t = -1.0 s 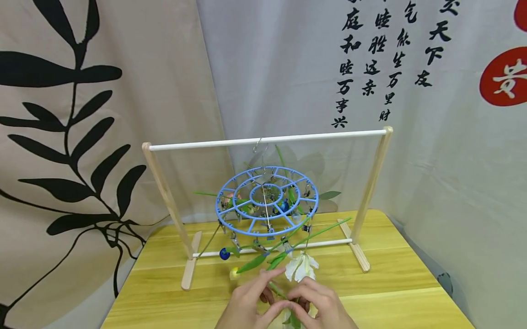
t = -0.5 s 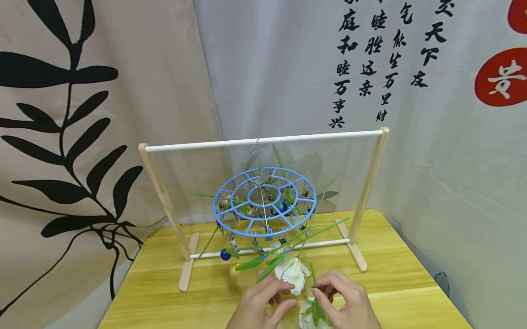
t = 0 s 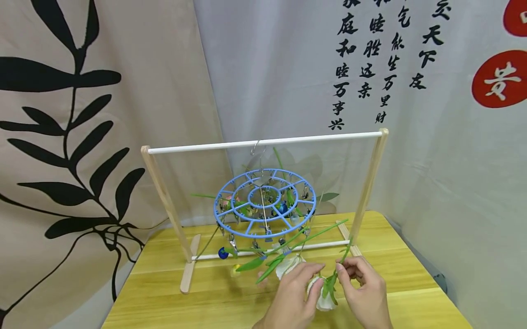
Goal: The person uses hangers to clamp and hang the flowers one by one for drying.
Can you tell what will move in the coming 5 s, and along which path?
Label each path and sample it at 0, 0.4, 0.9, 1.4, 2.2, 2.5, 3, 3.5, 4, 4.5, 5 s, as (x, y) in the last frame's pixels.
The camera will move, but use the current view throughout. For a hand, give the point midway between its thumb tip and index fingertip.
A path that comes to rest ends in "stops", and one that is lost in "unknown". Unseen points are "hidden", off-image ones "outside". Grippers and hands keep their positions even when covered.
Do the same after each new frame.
white rose with short green stem: (328, 291) (335, 284) (328, 285) (322, 286) (293, 267) (285, 256) (285, 260) (283, 266) (285, 270) (293, 272) (284, 278)
blue round clip hanger with flowers: (264, 200) (264, 200) (264, 200) (259, 200) (253, 201) (252, 201) (250, 203) (247, 203) (251, 203) stops
left hand: (320, 271) (326, 246) (316, 238) (296, 235) (272, 241) (267, 242) (273, 238) (277, 236) stops
right hand: (334, 266) (339, 259) (334, 258) (328, 262) (296, 234) (285, 225) (283, 231) (280, 235) (283, 238) (304, 254) (301, 253)

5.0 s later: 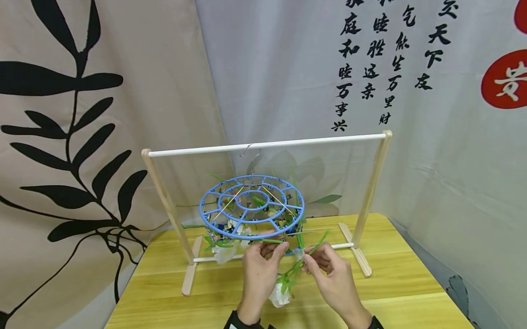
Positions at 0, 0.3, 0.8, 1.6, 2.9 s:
white rose with short green stem: (285, 283) (284, 270) (283, 265) (284, 262) (294, 265)
left hand: (281, 238) (280, 238) (276, 240) (269, 243) (284, 247)
right hand: (303, 257) (298, 257) (293, 257) (290, 258) (305, 256)

